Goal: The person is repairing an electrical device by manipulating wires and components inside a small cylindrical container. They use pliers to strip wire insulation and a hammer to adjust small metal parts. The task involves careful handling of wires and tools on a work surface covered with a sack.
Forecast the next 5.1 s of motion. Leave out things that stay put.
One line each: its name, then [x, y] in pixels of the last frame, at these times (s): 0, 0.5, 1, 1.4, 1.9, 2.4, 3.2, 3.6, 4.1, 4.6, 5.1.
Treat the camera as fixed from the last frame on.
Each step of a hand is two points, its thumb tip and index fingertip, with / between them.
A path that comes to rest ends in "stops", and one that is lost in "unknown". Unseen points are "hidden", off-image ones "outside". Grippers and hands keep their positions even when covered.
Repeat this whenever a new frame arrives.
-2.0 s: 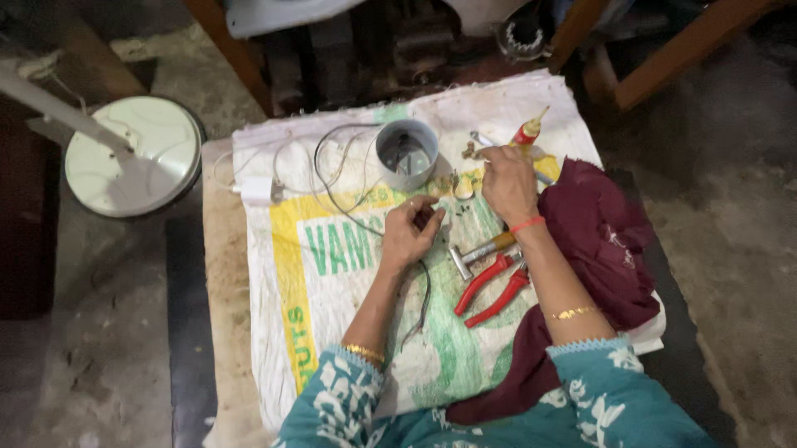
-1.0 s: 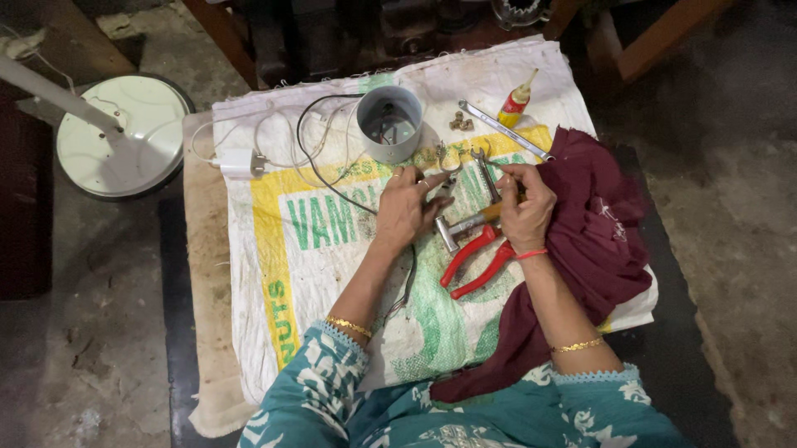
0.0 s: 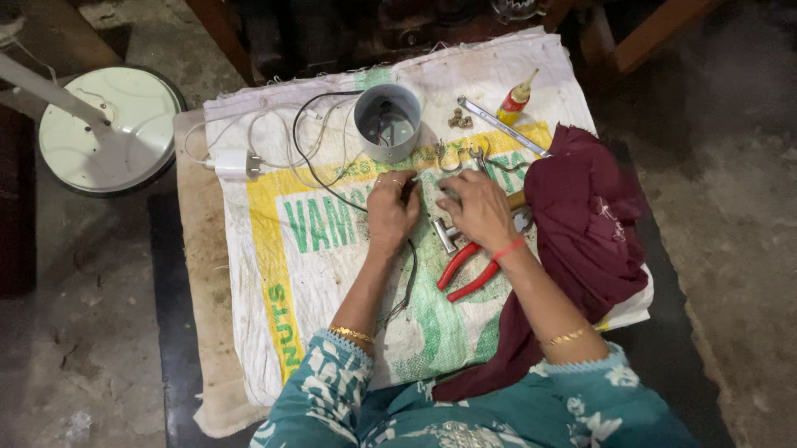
metal ring clamp: [448, 158] [448, 158] [448, 158] [448, 158] [448, 158] [448, 158] [448, 158] [448, 158] [448, 158] [445, 168] [460, 177]
left hand: [415, 186]/[413, 174] [417, 187]/[414, 178] [412, 183]/[409, 173] [398, 175]/[394, 162] [397, 178]/[396, 168] [393, 177]/[392, 166] [393, 173]/[392, 164] [398, 173]/[396, 164] [427, 184]/[421, 170] [456, 180]/[445, 167] [454, 192]/[451, 183]
right hand: [442, 202]/[446, 187] [471, 177]/[469, 179] [456, 188]/[452, 176] [448, 197]/[447, 193] [465, 179]/[465, 183] [443, 207]/[444, 204] [419, 237]/[420, 232] [434, 258]/[429, 253] [503, 166]/[506, 166] [505, 159]/[508, 159] [493, 162]/[503, 148]

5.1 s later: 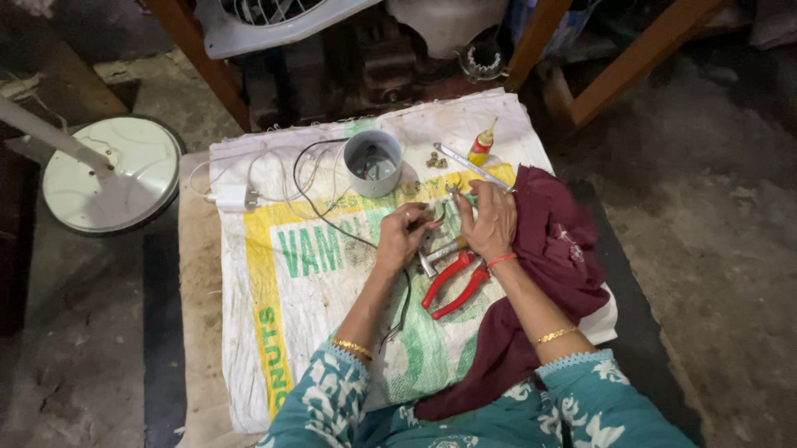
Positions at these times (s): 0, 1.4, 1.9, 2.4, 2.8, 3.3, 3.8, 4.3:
red-handled pliers: [463, 276] [463, 276] [455, 289] [466, 283] [480, 286] [472, 246] [463, 247] [460, 247]
metal ring clamp: [435, 213] [426, 214] [421, 209] [420, 214] [419, 215] stops
right hand: [461, 198]/[469, 187] [476, 199]/[470, 197] [425, 296]/[451, 272] [431, 313]/[470, 263] [477, 319]/[492, 295] [488, 273]/[486, 248] [482, 275]/[481, 255] [477, 275]/[475, 250]

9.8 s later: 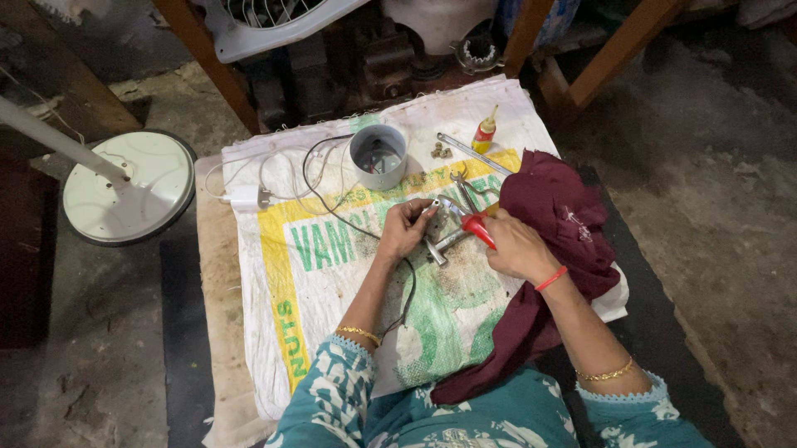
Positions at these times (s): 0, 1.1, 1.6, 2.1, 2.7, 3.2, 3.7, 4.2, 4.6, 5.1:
red-handled pliers: [472, 223] [497, 210] [475, 183] [478, 179] [476, 179] [477, 171] [481, 190] [501, 197] stops
left hand: [434, 211]/[434, 206] [423, 204]/[428, 200] [415, 199]/[426, 199] [425, 195]/[431, 191] [430, 207]/[429, 192] [424, 201]/[428, 194] [429, 202]/[430, 191] [434, 209]/[434, 193] [435, 209]/[434, 192] [437, 218]/[439, 201]
right hand: [496, 249]/[487, 229] [504, 241]/[496, 226] [471, 214]/[480, 185] [473, 195]/[490, 189] [470, 195]/[494, 185] [483, 197]/[489, 182] [470, 204]/[480, 181] [450, 203]/[443, 189] [446, 202]/[447, 195] [448, 202]/[447, 196]

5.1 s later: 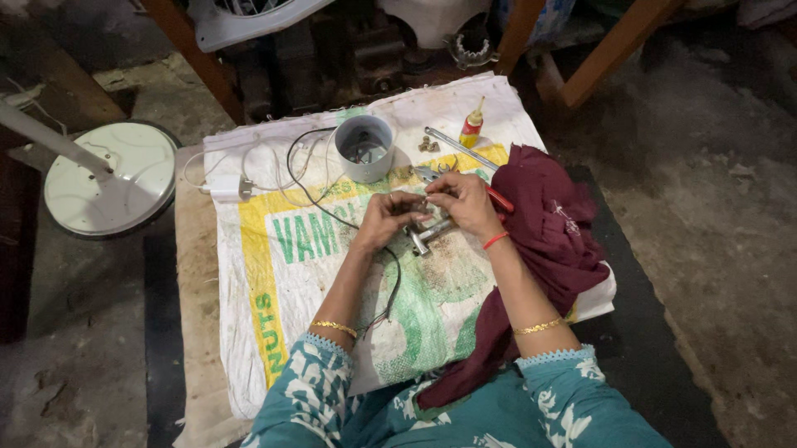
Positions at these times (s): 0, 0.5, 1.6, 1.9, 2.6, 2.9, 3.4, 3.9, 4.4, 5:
red-handled pliers: [484, 193] [457, 186] [473, 218] [467, 220] [465, 221] [463, 220] [462, 221] [459, 223] [465, 221] [470, 218]
right hand: [430, 199]/[430, 192] [440, 192]/[446, 176] [468, 241]/[480, 227] [487, 244]/[473, 228] [491, 249]/[469, 225] [489, 249]/[466, 226] [481, 248]/[466, 227] [480, 247]/[465, 223] [487, 253]/[477, 230] [497, 254]/[480, 227]

